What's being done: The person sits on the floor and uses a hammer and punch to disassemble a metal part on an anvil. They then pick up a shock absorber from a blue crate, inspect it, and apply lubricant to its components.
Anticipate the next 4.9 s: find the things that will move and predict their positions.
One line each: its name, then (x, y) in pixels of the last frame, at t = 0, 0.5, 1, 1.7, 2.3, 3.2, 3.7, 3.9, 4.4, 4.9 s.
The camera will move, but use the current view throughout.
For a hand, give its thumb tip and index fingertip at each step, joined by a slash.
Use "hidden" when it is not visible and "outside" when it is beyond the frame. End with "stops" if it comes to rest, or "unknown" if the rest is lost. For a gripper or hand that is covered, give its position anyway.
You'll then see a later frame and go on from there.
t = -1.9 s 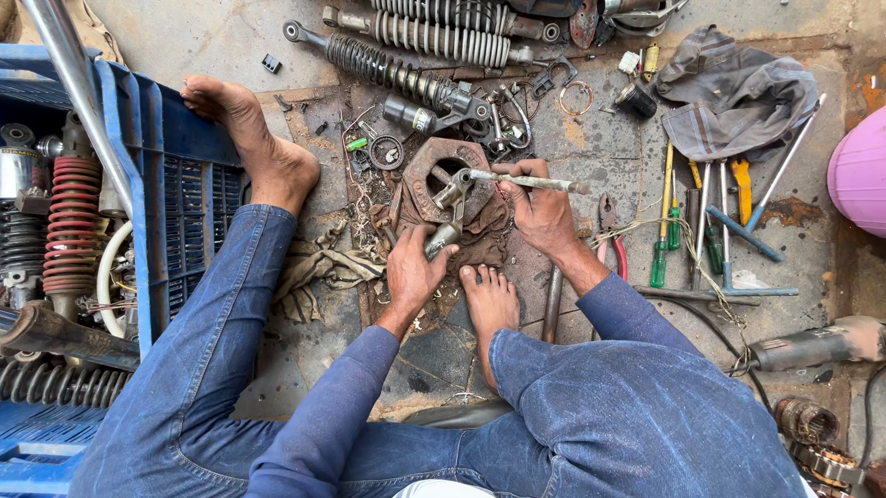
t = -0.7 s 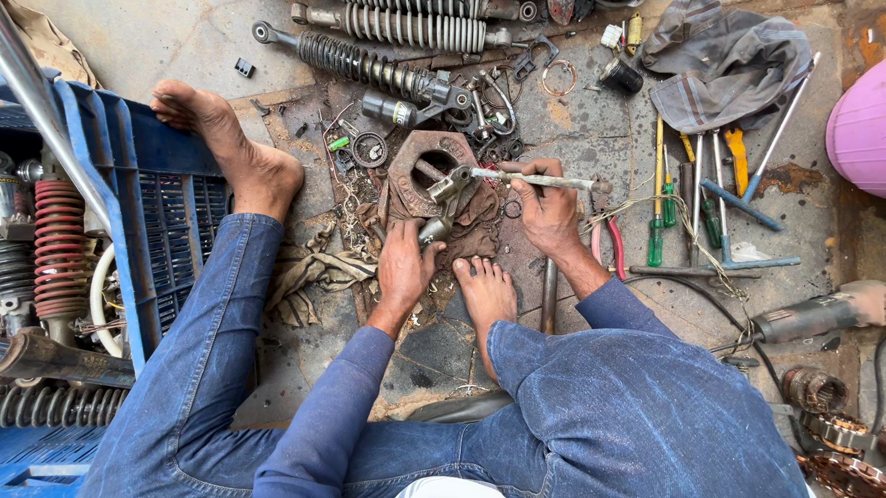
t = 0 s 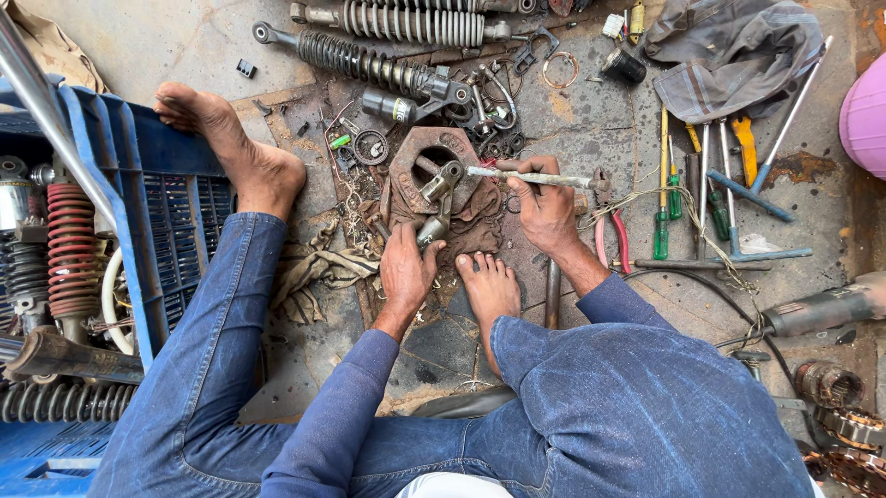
steel punch rod: (530, 177) (531, 178) (508, 173) (493, 163) (491, 162) (509, 188) stops
metal shock absorber head with cylinder: (442, 205) (435, 202) (434, 202) (437, 204) (438, 201) (423, 202) (426, 201) stops
left hand: (443, 241)/(419, 222) (433, 239)/(408, 219) (438, 236)/(413, 219) (444, 238)/(418, 218) (444, 237)/(415, 217) (419, 238)/(401, 205) stops
right hand: (510, 177)/(522, 173) (511, 178)/(523, 174) (490, 175)/(499, 169) (477, 163)/(482, 161) (471, 166)/(476, 156) (488, 187)/(496, 179) (493, 187)/(503, 179) (490, 187)/(499, 181) stops

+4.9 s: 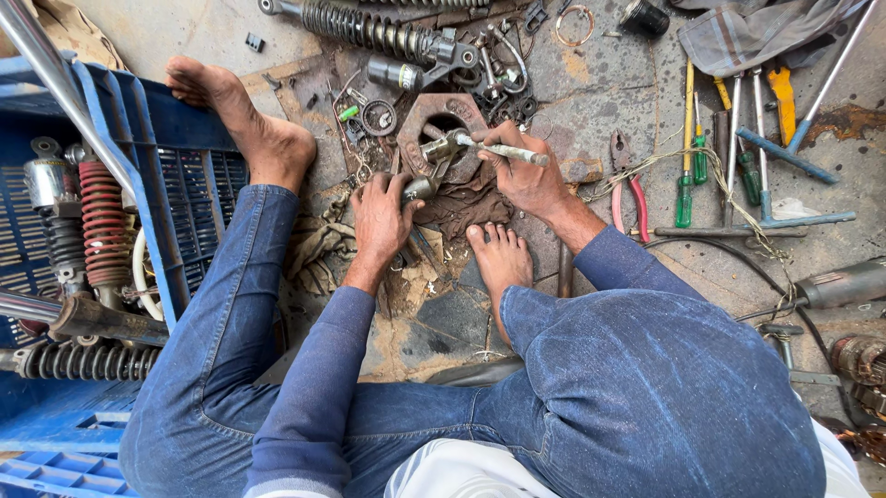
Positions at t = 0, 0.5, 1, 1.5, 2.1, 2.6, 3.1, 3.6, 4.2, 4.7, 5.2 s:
steel punch rod: (503, 151) (514, 150) (507, 155) (505, 152) (484, 174) (472, 184) (456, 188) (471, 167) (468, 162) (459, 175) (454, 175)
metal shock absorber head with cylinder: (431, 167) (425, 162) (423, 160) (402, 143) (400, 128) (403, 120) (399, 129) (404, 120) (424, 120) (430, 116) (420, 108)
left hand: (424, 205)/(408, 176) (408, 194)/(399, 162) (396, 183)/(396, 157) (378, 136)/(357, 88) (388, 102)/(369, 72) (388, 98)/(363, 74) (376, 107)/(338, 87) (396, 107)/(362, 92) (412, 87)/(394, 83) (417, 82)/(406, 83) (401, 78)/(382, 82)
right hand: (482, 151)/(490, 142) (489, 156)/(501, 146) (484, 159)/(496, 149) (486, 154)/(497, 146) (466, 176)/(472, 166) (459, 183)/(455, 171) (454, 189)/(447, 177) (455, 168)/(456, 161) (452, 162)/(451, 156) (452, 174)/(440, 167) (450, 175)/(437, 168)

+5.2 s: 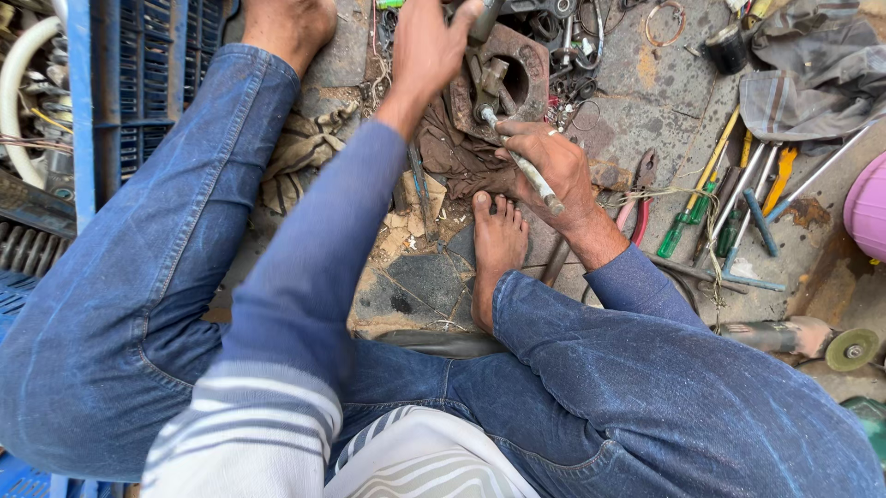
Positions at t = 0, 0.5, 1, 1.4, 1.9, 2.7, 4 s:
steel punch rod: (522, 162) (514, 181) (531, 179) (534, 168) stops
rusty hammer: (563, 243) (563, 243) (584, 210) (619, 207) outside (660, 354) (643, 335)
metal shock absorber head with cylinder: (479, 50) (468, 26) stops
left hand: (478, 1)/outside (573, 173)/(564, 115) (582, 162)/(558, 154) (593, 166)/(539, 165) (593, 143)/(552, 160) (565, 158)/(555, 161) (574, 143)/(557, 162)
right hand: (511, 158)/(510, 146) (502, 164)/(499, 142) (570, 208)/(617, 188) (604, 218)/(609, 209) (820, 235)/(879, 193) (665, 360)/(683, 297) (632, 348)/(697, 288)

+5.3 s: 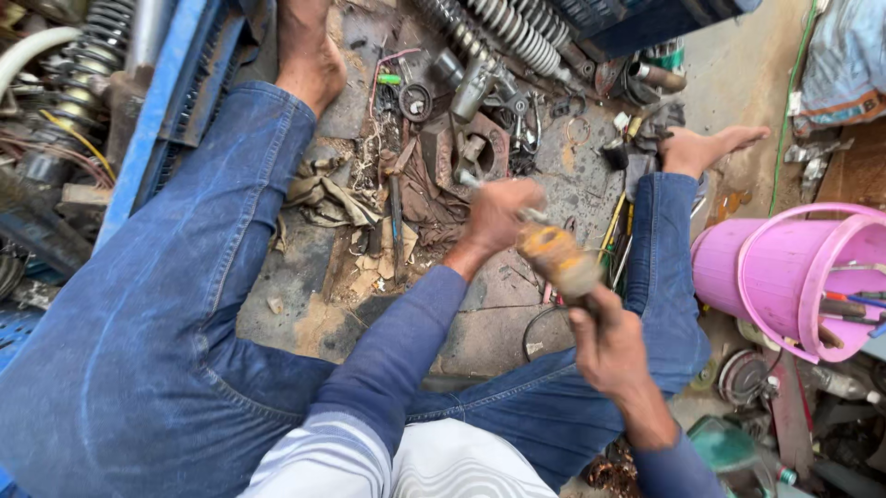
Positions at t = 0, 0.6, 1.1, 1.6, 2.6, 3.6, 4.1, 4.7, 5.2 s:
steel punch rod: (508, 205) (518, 206) (508, 196) (504, 195) (481, 193) (413, 100) (407, 99) (379, 83) (435, 164)
rusty hammer: (579, 284) (638, 286) (621, 278) (619, 269) (599, 273) (536, 259) stops
metal shock absorber head with cylinder: (465, 113) (465, 113) (465, 113) (465, 113) (465, 113) (423, 122) stops
left hand: (547, 202)/(533, 213) (532, 205)/(525, 205) (531, 193)/(520, 196) (525, 190)/(515, 194) (507, 189)/(499, 194) (422, 118)/(404, 94) (418, 121)/(400, 96) (418, 88)/(392, 112) (471, 143)/(453, 172)
right hand: (575, 312)/(581, 286) (637, 317)/(653, 275) (620, 303)/(636, 262) (619, 296)/(636, 255) (605, 293)/(614, 251) (536, 257)/(533, 235) stops

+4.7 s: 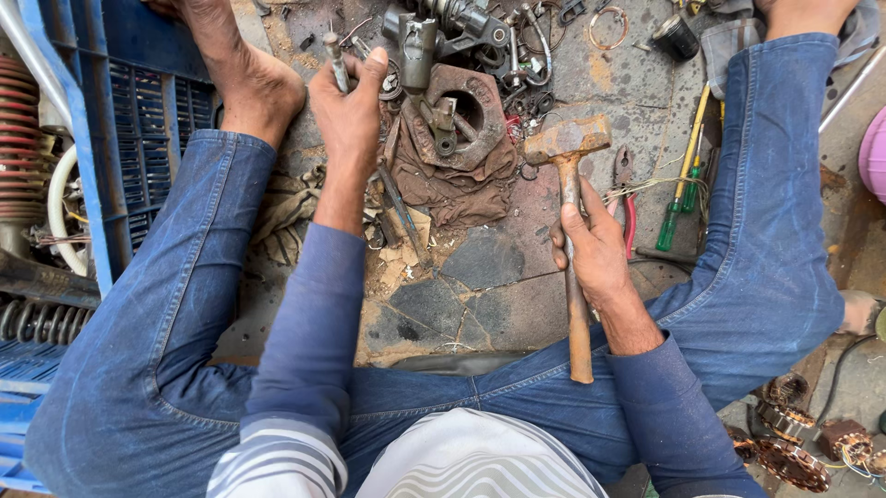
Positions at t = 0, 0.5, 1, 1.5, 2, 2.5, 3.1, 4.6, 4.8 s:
steel punch rod: (339, 66) (406, 139) (422, 150) (441, 162) (443, 169) (450, 185) (471, 169) (481, 149) (487, 142)
rusty hammer: (570, 208) (572, 208) (577, 208) (579, 205) (586, 204) (586, 203) (564, 241) (670, 219) (782, 303)
left hand: (381, 54)/(367, 90) (434, 104)/(435, 139) (460, 120)/(439, 151) (482, 137)/(451, 158) (481, 150)/(449, 164) (483, 152)/(468, 174) (503, 154)/(489, 170) (512, 144)/(488, 148) (512, 136)/(495, 139)
right hand: (565, 205)/(565, 175) (567, 204)/(568, 174) (570, 205)/(574, 173) (571, 205)/(573, 173) (579, 205)/(583, 172) (587, 228)/(590, 176) (566, 273)/(561, 245) (614, 249)/(615, 229) (614, 245)/(613, 223)

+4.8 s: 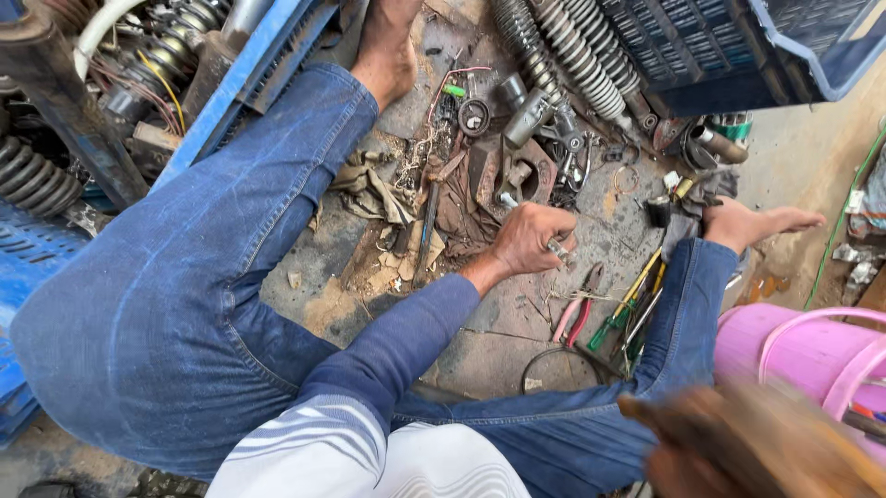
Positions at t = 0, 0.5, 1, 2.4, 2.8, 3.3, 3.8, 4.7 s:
steel punch rod: (541, 235) (549, 229) (551, 229) (543, 230) (543, 232) (543, 230) (543, 232) (500, 151)
rusty hammer: (741, 443) (645, 324) (647, 306) (711, 382) (711, 354) (797, 437) (738, 440) (606, 293)
left hand: (563, 241)/(550, 237) (582, 245)/(555, 236) (569, 236)/(572, 221) (570, 236)/(553, 229) (566, 245)/(557, 236) (560, 234)/(554, 226) (565, 236)/(554, 230) (534, 160)/(526, 166)
right hand: (622, 359)/(628, 343) (617, 342)/(627, 323) (629, 371)/(641, 350) (637, 402)/(646, 373) (647, 398)/(653, 362) (634, 380)/(639, 343) (646, 395)/(644, 356) (605, 278)/(595, 280)

